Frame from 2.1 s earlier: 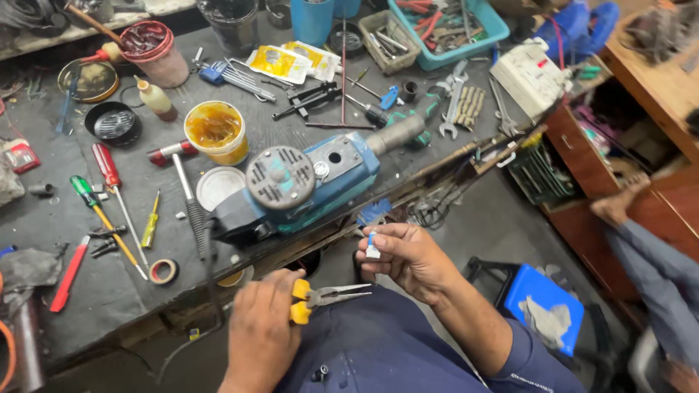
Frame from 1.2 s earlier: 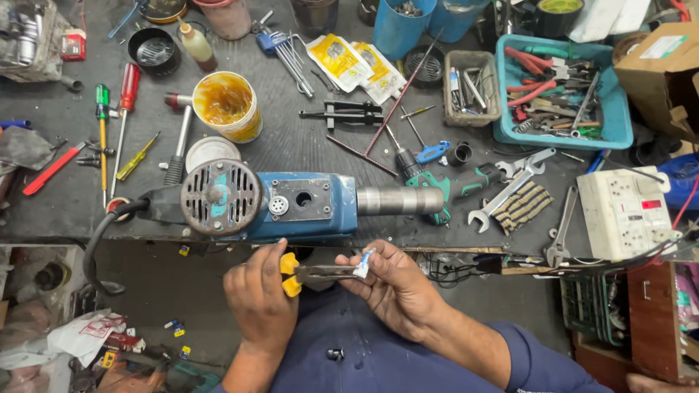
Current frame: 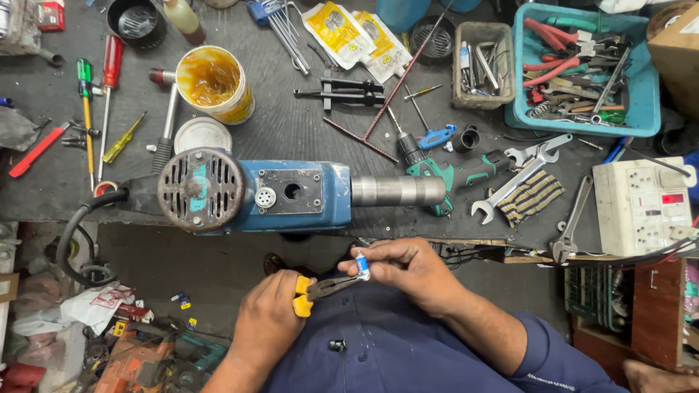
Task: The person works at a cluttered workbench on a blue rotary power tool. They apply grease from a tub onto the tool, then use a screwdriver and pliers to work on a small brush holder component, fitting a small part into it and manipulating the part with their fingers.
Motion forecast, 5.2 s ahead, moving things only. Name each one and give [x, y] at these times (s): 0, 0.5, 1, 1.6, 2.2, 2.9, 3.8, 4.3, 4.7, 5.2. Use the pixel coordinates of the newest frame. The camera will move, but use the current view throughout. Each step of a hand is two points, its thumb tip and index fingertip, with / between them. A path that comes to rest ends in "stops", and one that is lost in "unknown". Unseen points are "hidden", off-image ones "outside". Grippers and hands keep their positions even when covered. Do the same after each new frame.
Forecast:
yellow-handled long-nose pliers: [305, 296] [311, 289] [309, 304] [282, 303] [306, 282] [262, 285] [125, 312] [41, 174] stops
small blue and white tube: [363, 265] [367, 245] [370, 260] [380, 271] [371, 258] [311, 284] [291, 308] [280, 295] [209, 320] [217, 331]
left hand: [310, 284]/[298, 285] [326, 301]/[311, 286] [327, 327]/[326, 328] [284, 327]/[299, 296] [313, 296]/[311, 260] [259, 287]/[258, 267] [104, 345]/[148, 308] [54, 186]/[3, 155] [99, 360]/[177, 300] [96, 354]/[221, 319]
right hand: [370, 273]/[354, 254] [386, 239]/[362, 241] [370, 267]/[364, 250] [382, 285]/[379, 271] [370, 274]/[374, 260] [316, 297]/[324, 287] [296, 321]/[302, 312] [290, 308]/[291, 301] [234, 335]/[238, 322] [239, 338]/[245, 333]

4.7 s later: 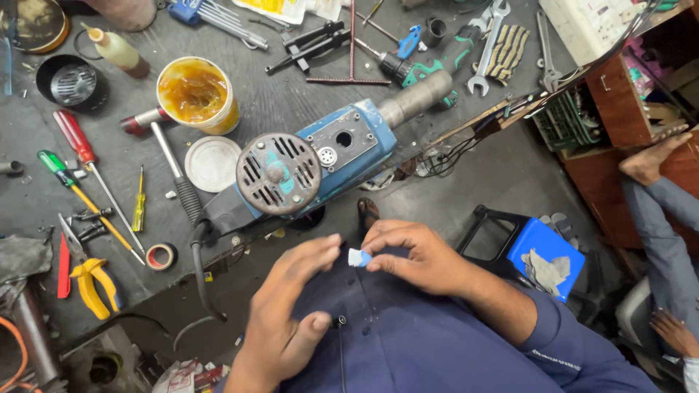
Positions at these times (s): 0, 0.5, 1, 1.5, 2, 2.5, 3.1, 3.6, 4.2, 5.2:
small blue and white tube: [359, 258] [369, 262] [380, 245] [401, 190] [426, 132] [396, 133] hidden hidden [397, 132] [397, 132]
small round perforated metal cap: [327, 156] [327, 156] [327, 156] [327, 156] [327, 156] [327, 156] [322, 154] [346, 163] [397, 193] [439, 178]
left hand: [324, 314]/[328, 256] [331, 299]/[365, 254] [335, 280]/[374, 259] [402, 235]/[368, 169] [395, 208]/[351, 164] [368, 237]/[352, 190] [343, 290]/[334, 222] [353, 265]/[321, 218] [398, 206]/[337, 161] [478, 219]/[452, 158]
right hand: [373, 269]/[367, 259] [380, 267]/[376, 266] [392, 241]/[382, 254] [412, 193]/[400, 201] [433, 138]/[424, 142] [401, 141]/[404, 134] [337, 167]/[314, 137] [346, 174]/[343, 151] [402, 203]/[405, 173] [455, 185]/[452, 160]

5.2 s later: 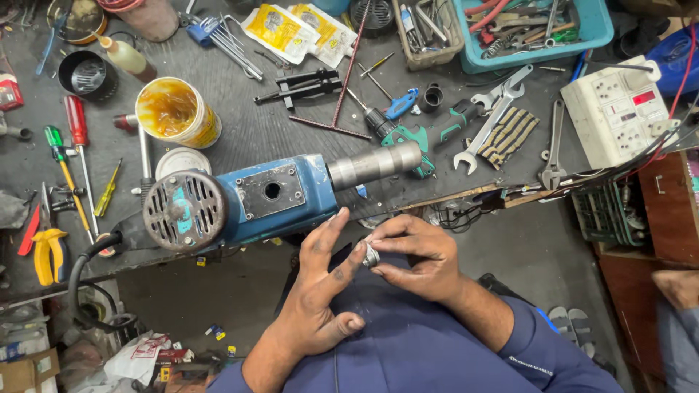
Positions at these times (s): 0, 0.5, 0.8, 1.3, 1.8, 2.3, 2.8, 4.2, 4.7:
small round perforated metal cap: [370, 255] [363, 257] [357, 259] [357, 258] [359, 247] [364, 231] [379, 266] [370, 276] [366, 250]
left hand: [363, 321]/[366, 245] [342, 308]/[353, 244] [364, 325]/[354, 252] [365, 315]/[355, 254] [369, 285]/[362, 246] [363, 277]/[363, 238] [375, 326]/[359, 234] [299, 313]/[364, 265] [362, 348]/[370, 263]
right hand: [378, 270]/[375, 243] [371, 269]/[368, 245] [367, 274]/[362, 247] [369, 266]/[359, 253] [373, 249]/[364, 238] [381, 232]/[373, 224] [386, 278]/[397, 272] [373, 283]/[379, 286] [377, 265]/[378, 250]

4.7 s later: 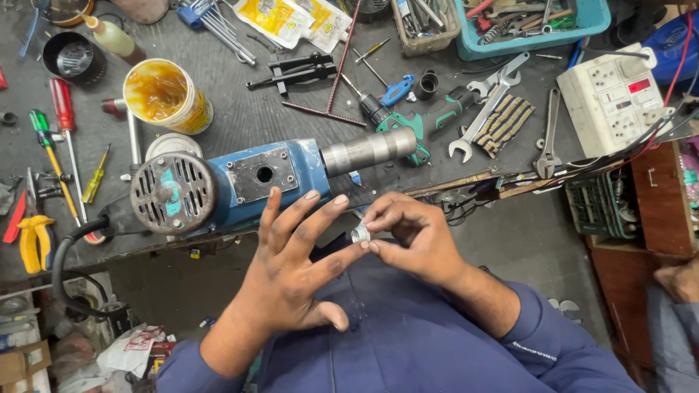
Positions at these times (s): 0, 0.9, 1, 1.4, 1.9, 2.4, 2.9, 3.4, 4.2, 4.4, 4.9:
small blue and white tube: [356, 178] [356, 178] [356, 178] [356, 178] [356, 178] [356, 178] [356, 178] [354, 195] [348, 240] [334, 243] [331, 246]
small round perforated metal cap: [360, 234] [381, 279] [382, 277] [385, 279] [386, 278] [425, 216] [433, 215] [433, 222] [385, 213] [366, 198] [337, 192]
left hand: [356, 329]/[365, 245] [337, 373]/[370, 239] [356, 379]/[375, 248] [353, 373]/[371, 265] [283, 337]/[372, 255] [338, 302]/[375, 241] [357, 202]/[357, 172] [358, 206]/[368, 170] [347, 248]/[324, 226] [335, 251]/[309, 226] [332, 253]/[303, 236]
right hand: [371, 248]/[373, 233] [381, 285]/[399, 286] [379, 280]/[401, 288] [384, 278]/[408, 288] [378, 279]/[402, 287] [428, 234]/[445, 221] [431, 231]/[443, 224] [432, 238]/[444, 231] [396, 216]/[392, 207] [379, 202]/[370, 191] [366, 193]/[368, 175]

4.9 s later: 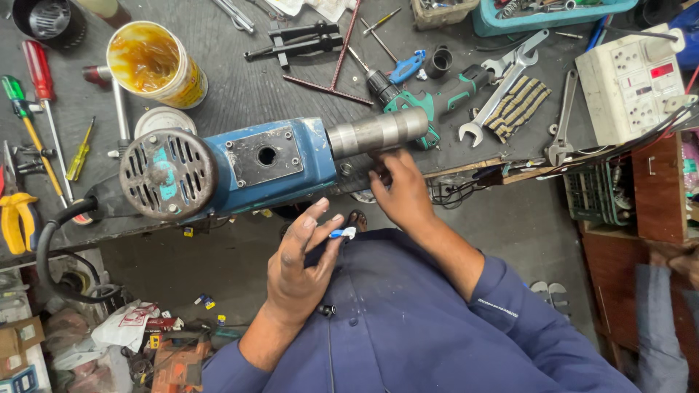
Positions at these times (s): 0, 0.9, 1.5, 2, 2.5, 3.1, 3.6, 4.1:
small blue and white tube: [343, 234] [370, 228] [364, 241] [365, 247] [373, 250] [367, 252] [430, 98] hidden
left hand: [339, 238]/[312, 222] [353, 247]/[302, 224] [354, 252]/[294, 192] [354, 255]/[357, 226] [362, 257]/[369, 236] [363, 258]/[367, 242] [319, 289]/[321, 259] [291, 277]/[280, 231]
right hand: [372, 175]/[375, 156] [371, 240]/[358, 235] [367, 249]/[359, 245] [373, 255]/[364, 261] [378, 255]/[366, 265] [374, 253]/[370, 268] [432, 107]/[427, 96] [472, 20]/[471, 30]

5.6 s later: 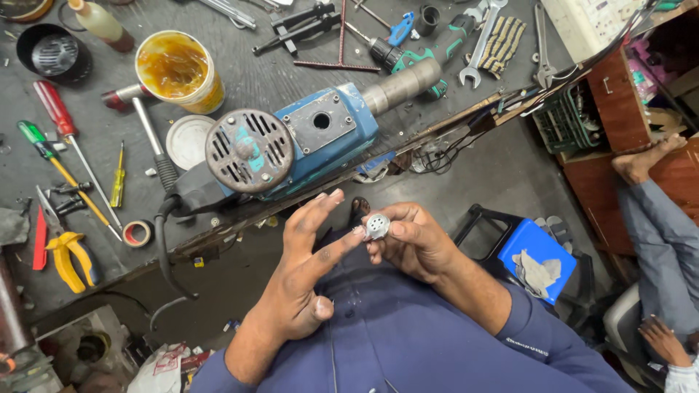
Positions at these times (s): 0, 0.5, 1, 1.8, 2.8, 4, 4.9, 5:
small round perforated metal cap: [377, 226] [358, 241] [361, 253] [361, 248] [353, 256] [355, 269] [370, 235] [368, 220]
left hand: [332, 305]/[362, 231] [307, 335]/[358, 245] [339, 342]/[360, 244] [375, 327]/[364, 258] [335, 305]/[325, 249] [358, 306]/[347, 267] [378, 274]/[372, 227] [388, 272]/[383, 211]
right hand: [396, 226]/[370, 220] [371, 248]/[358, 237] [374, 255]/[361, 248] [377, 252]/[362, 251] [370, 263]/[350, 242] [365, 277]/[355, 257] [382, 239]/[363, 225] [388, 227]/[370, 215]

